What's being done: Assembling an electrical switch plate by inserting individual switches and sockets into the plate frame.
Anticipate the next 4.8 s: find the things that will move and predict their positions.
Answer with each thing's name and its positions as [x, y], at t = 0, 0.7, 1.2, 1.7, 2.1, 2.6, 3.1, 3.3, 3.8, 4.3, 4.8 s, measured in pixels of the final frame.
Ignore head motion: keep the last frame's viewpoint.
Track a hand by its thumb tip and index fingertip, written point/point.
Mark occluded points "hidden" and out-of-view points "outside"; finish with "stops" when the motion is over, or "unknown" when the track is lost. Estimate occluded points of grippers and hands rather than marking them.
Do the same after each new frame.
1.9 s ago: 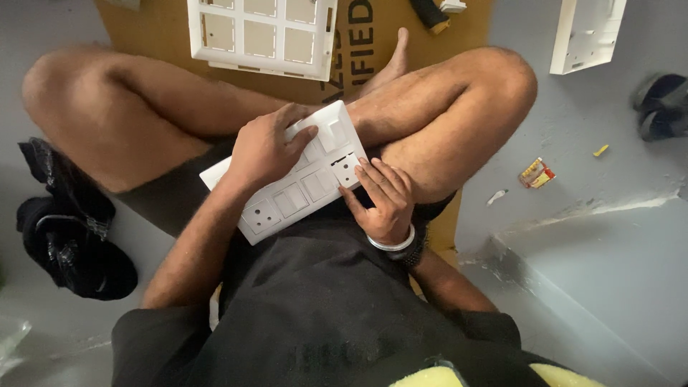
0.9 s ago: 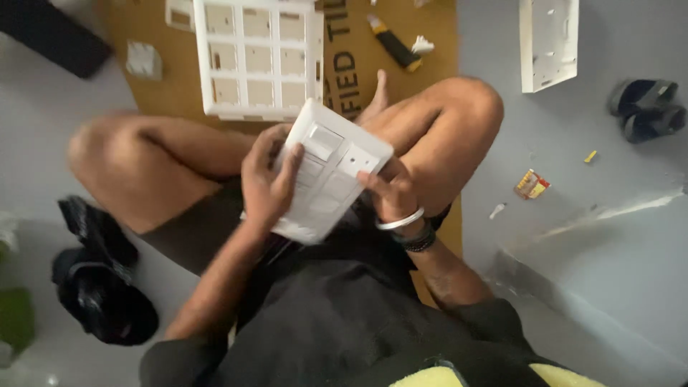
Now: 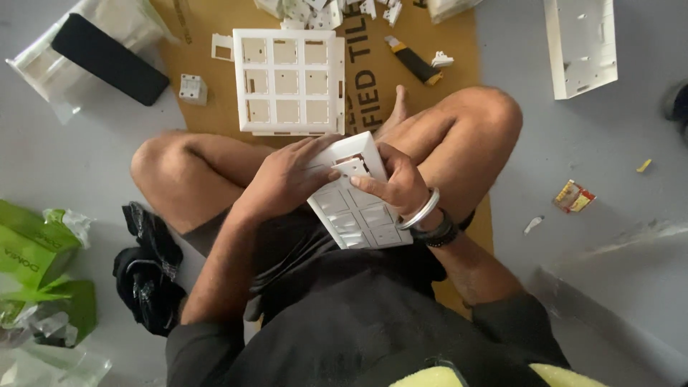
left hand: [338, 175]/[335, 132] [341, 176]/[335, 137] [336, 171]/[330, 136] [339, 168]/[332, 138] [348, 161]/[335, 136] [344, 165]/[335, 138] [349, 165]/[340, 140] [348, 160]/[339, 138] [355, 157]/[335, 140] stops
right hand: [356, 178]/[355, 159] [357, 173]/[353, 164] [352, 172]/[347, 161] [357, 166]/[355, 159] [351, 171]/[373, 121] [354, 173]/[378, 125] [355, 175]/[373, 120] [352, 171]/[359, 124] [347, 170]/[377, 111] [354, 164]/[364, 133] [353, 164]/[366, 130]

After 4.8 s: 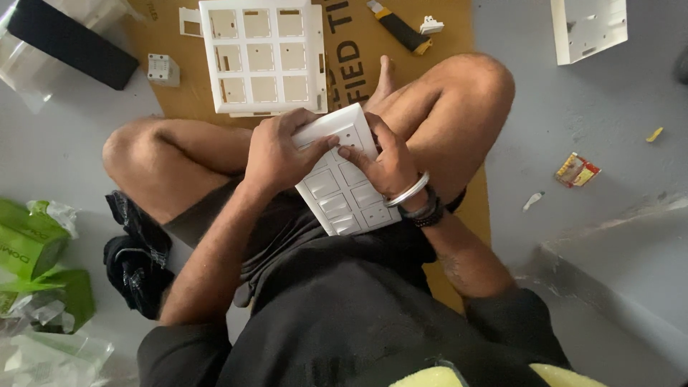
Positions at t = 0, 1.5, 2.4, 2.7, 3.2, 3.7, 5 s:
white switch plate with switches and sockets: [342, 172] [336, 180] [333, 176] [337, 178] [323, 42] [255, 28] outside
left hand: [336, 141]/[315, 127] [328, 154]/[314, 126] [322, 139]/[312, 121] [320, 138]/[308, 118] [237, 99]/[272, 89] [142, 40]/[163, 13] [135, 74]/[158, 60]
right hand: [340, 151]/[352, 112] [349, 147]/[339, 121] [348, 151]/[348, 109] [346, 145]/[347, 107] [380, 32]/[381, 6] [329, 62]/[322, 23] outside

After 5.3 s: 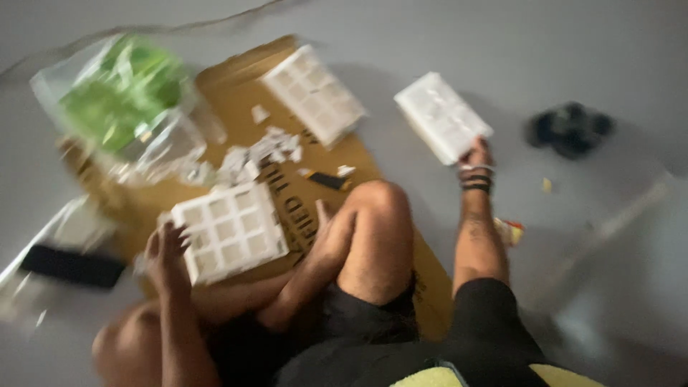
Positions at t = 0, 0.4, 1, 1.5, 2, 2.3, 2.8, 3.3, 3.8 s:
white switch plate with switches and sockets: [443, 116] [477, 129] [469, 127] stops
white frame with nine openings: [225, 231] [225, 231] [237, 231] [226, 228] [220, 224] [212, 222] [209, 221] [209, 220] [193, 221]
left hand: [165, 230]/[171, 225] [168, 228]/[168, 226] [224, 223]/[214, 225] [215, 223]/[205, 224] [215, 227]/[202, 228] [212, 228]/[198, 226] [208, 229]/[204, 227] [205, 226]/[203, 222] [204, 226]/[199, 216]
right hand: [480, 136]/[468, 150] [500, 156]/[496, 166] [391, 115]/[389, 106] [289, 198]/[285, 183] [288, 203]/[293, 191] [286, 200]/[296, 190] [284, 195]/[293, 180] [283, 194]/[292, 163] [266, 192]/[262, 182]

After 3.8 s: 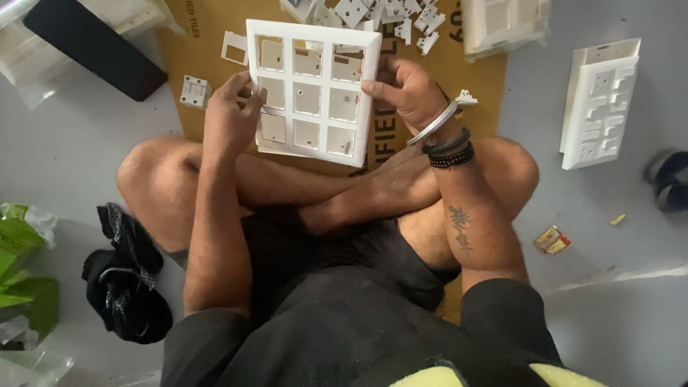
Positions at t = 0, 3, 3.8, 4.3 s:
white frame with nine openings: [308, 95] [317, 115] [320, 110] [310, 91]
left hand: [264, 92]/[258, 75] [272, 100]/[262, 104] [274, 107]/[258, 96] [268, 100]/[262, 89]
right hand: [366, 86]/[360, 69] [364, 114]/[380, 112] [372, 109]/[384, 99] [380, 96]/[395, 39]

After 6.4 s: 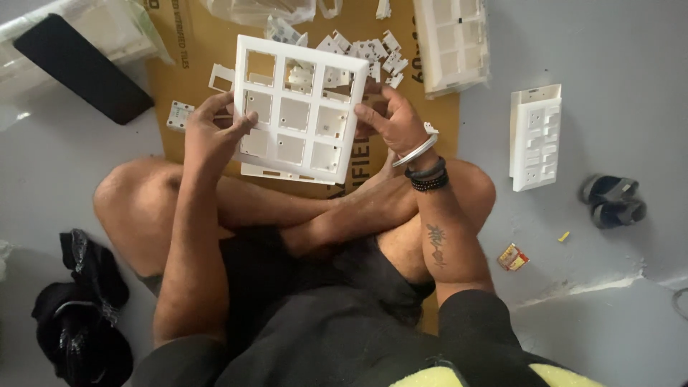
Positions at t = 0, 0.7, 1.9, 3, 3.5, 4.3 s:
white frame with nine openings: [295, 111] [339, 60] [397, 64] [413, 66] [423, 64] [422, 74]
square white mounting box: [292, 132] [292, 132] [301, 129] [304, 143] [302, 170] [301, 176]
left hand: [253, 117]/[240, 95] [229, 95]/[214, 73] [251, 124]/[249, 123] [256, 101]/[256, 97] [271, 123]/[270, 121] [277, 126]/[275, 126]
right hand: [361, 107]/[357, 88] [392, 87]/[388, 81] [474, 69]/[458, 60] [478, 71]/[461, 59] [472, 68]/[460, 58] [467, 69]/[457, 61]

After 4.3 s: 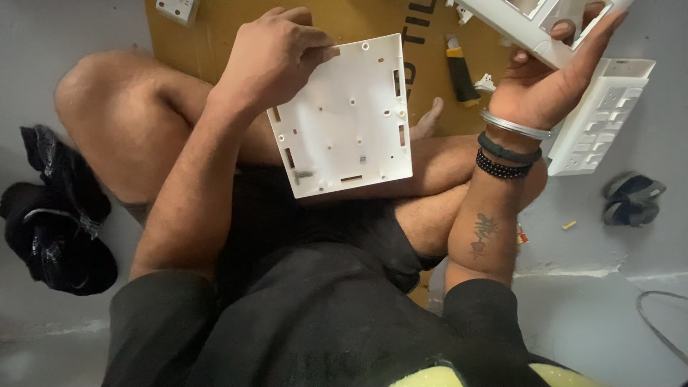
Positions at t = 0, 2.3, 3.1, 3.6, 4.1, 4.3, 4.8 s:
white frame with nine openings: [537, 17] outside [339, 21] [343, 33] stops
square white mounting box: [342, 118] [344, 49] stops
left hand: [333, 48]/[327, 46] outside [283, 21]/outside [295, 31]/[277, 15] [298, 37]/[282, 30] [294, 31]/[278, 40] [295, 27]/[275, 32]
right hand: [610, 29]/[593, 9] [563, 24]/[532, 3] [392, 42]/[404, 28] [386, 58]/[401, 45] [387, 65]/[400, 52] stops

